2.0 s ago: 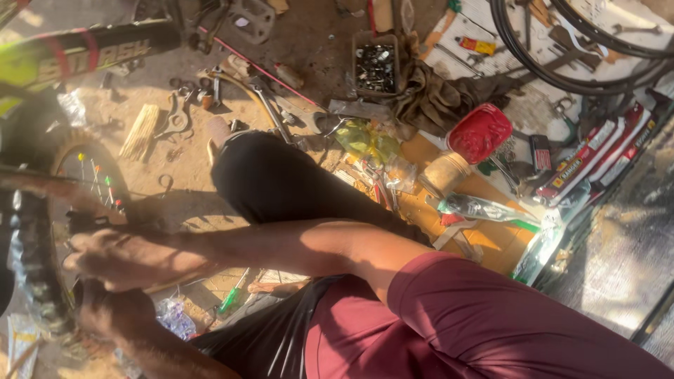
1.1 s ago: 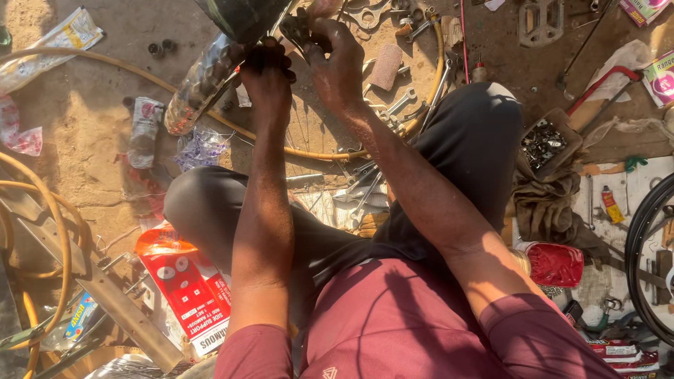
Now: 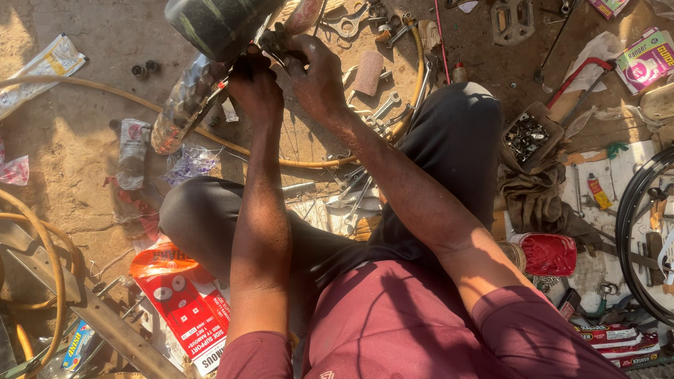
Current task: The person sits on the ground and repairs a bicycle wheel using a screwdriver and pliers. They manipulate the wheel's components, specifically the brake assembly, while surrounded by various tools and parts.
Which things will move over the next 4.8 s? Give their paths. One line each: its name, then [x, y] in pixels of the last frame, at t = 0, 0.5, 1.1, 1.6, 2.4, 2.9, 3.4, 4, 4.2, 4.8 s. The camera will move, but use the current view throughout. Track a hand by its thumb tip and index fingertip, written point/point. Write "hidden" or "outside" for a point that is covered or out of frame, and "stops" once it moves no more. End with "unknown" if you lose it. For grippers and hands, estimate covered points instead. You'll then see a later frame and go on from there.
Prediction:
black brake caliper: [277, 44] [276, 43] [263, 45] [265, 33] [279, 47] [300, 76] [291, 71] [280, 63] [279, 60] [271, 45]
left hand: [252, 52]/[270, 68] [258, 49]/[262, 58] [244, 60]/[249, 57] [256, 54]/[249, 56] [260, 64]/[260, 51] [258, 58]/[261, 65] [260, 74]/[264, 77] [249, 60]/[252, 50] [256, 72]/[250, 71] [232, 115]/[205, 81]
right hand: [292, 58]/[287, 43] [291, 57]/[287, 43] [271, 70]/[274, 51] [280, 54]/[277, 35] [308, 59]/[305, 43] [336, 75]/[340, 73] [361, 120]/[361, 123] [363, 138]/[363, 132] [358, 135]/[362, 133] [262, 78]/[247, 93]

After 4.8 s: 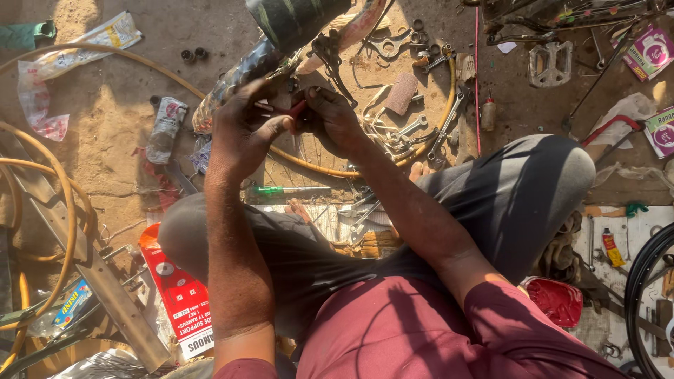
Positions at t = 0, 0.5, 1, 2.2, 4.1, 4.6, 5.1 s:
red Y-shaped wrench: [296, 109] [297, 89] [289, 89] [296, 91] hidden hidden hidden
left hand: [287, 117]/[269, 83] [295, 105]/[288, 87] [284, 104]/[280, 90] [286, 103]/[287, 86] unknown
right hand: [316, 89]/[299, 99] [314, 75]/[297, 74] [303, 77]/[291, 73] [308, 76]/[296, 72] [324, 182]/[322, 179] [314, 129]/[315, 128] [298, 112]/[294, 102]

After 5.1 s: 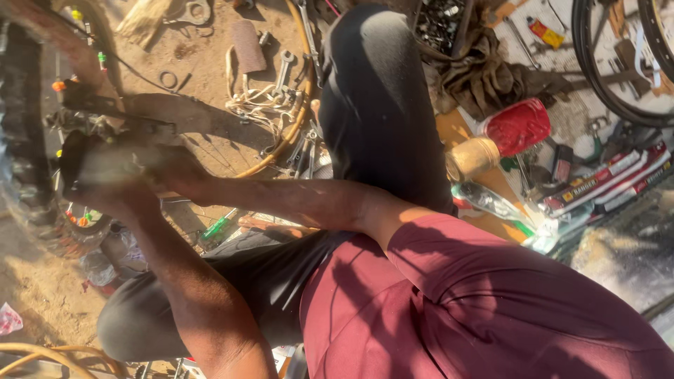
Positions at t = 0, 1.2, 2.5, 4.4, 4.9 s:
green-handled screwdriver: hidden hidden hidden [175, 371] [199, 347]
black brake caliper: [105, 105] [130, 107] hidden hidden hidden
left hand: [104, 143]/[102, 142] [113, 163]/[86, 141] [79, 179]/[115, 167] outside [201, 360]/[194, 359]
right hand: [138, 165]/[128, 158] [124, 135]/[106, 135] [118, 127]/[114, 132] unknown

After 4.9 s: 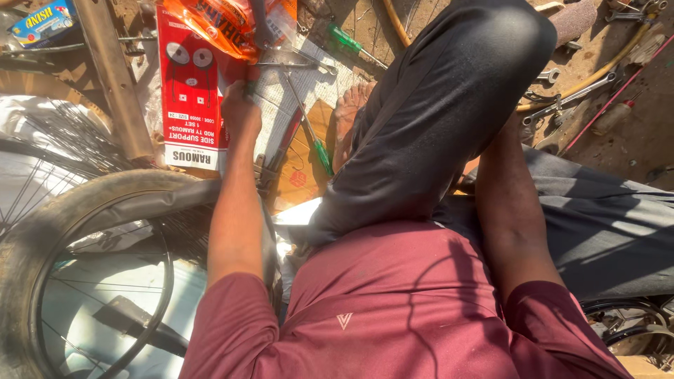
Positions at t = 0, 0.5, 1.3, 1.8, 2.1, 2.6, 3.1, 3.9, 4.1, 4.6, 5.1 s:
green-handled screwdriver: [252, 86] [279, 122] outside outside outside outside outside outside outside outside outside
left hand: [244, 96]/[242, 88] [276, 138]/[279, 137] outside [556, 1]/outside outside outside outside outside/[509, 7] [545, 2]/outside outside outside
right hand: [464, 45]/[459, 49] [568, 11]/[559, 13] outside outside outside outside outside outside outside outside outside

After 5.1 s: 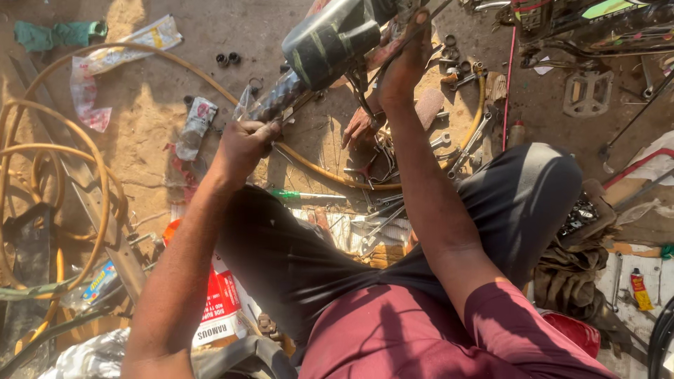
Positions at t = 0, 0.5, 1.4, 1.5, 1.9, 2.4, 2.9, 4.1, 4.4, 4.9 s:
green-handled screwdriver: [284, 118] [286, 141] [288, 117] [285, 111] [286, 124] [282, 134] [283, 113] [286, 110] [277, 119] [287, 112]
left hand: [277, 125]/[279, 135] [274, 126]/[280, 144] [286, 125]/[270, 124] [287, 123]/[269, 118] [281, 123]/[281, 145] [277, 122]/[279, 129] [276, 123]/[266, 111] [277, 129]/[264, 126] [271, 109]/[270, 113] [279, 111]/[270, 108]
right hand: [424, 23]/[405, 19] [419, 37]/[401, 32] [432, 25]/[412, 15] [432, 26]/[412, 18] [424, 30]/[405, 26] [420, 31]/[401, 28] stops

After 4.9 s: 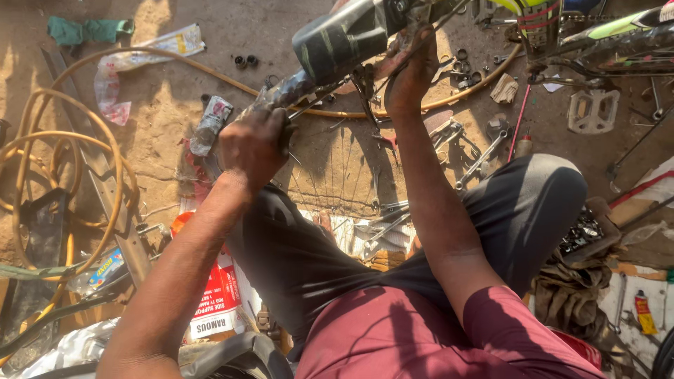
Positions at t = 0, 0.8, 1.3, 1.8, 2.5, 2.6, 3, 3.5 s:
green-handled screwdriver: [296, 116] [290, 124] [287, 117] [288, 123] [291, 116] [286, 119] [291, 126] [285, 131]
left hand: [289, 114]/[281, 111] [283, 110]/[286, 120] [285, 119]/[273, 116] [280, 133]/[269, 136] [283, 133]/[271, 130] [285, 129]/[274, 121] [284, 133]/[282, 140] [281, 118]/[285, 135]
right hand: [426, 39]/[410, 32] [421, 39]/[410, 35] [421, 40]/[408, 38] [421, 44]/[403, 47] [429, 39]/[412, 43] stops

